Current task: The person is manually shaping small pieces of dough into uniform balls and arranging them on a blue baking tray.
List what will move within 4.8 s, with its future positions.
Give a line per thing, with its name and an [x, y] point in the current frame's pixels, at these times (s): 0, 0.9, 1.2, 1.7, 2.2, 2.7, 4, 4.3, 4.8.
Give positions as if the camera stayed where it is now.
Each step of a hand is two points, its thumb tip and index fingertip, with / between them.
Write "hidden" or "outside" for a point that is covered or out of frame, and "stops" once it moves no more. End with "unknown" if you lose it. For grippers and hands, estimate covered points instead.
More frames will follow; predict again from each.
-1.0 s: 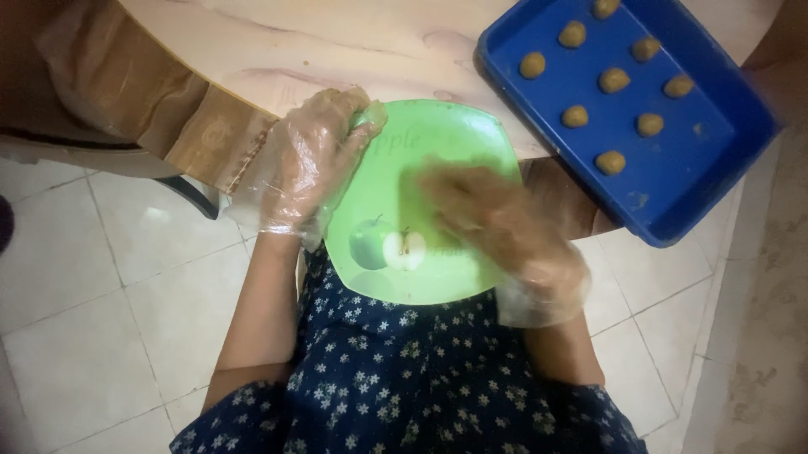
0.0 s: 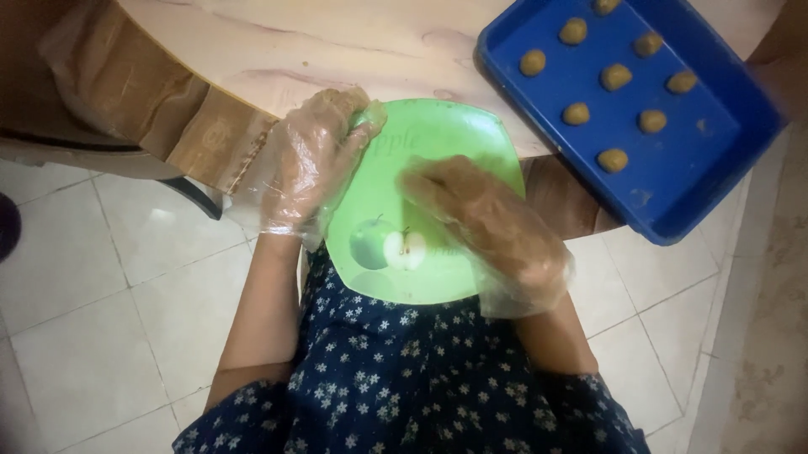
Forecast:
right hand: [419, 197]/[420, 219] [423, 196]/[405, 205] [444, 195]/[413, 187] [473, 172]/[443, 156] [432, 178]/[408, 192] [453, 182]/[402, 190] [447, 201]/[444, 184] [423, 200]/[428, 188] [418, 198]/[436, 202]

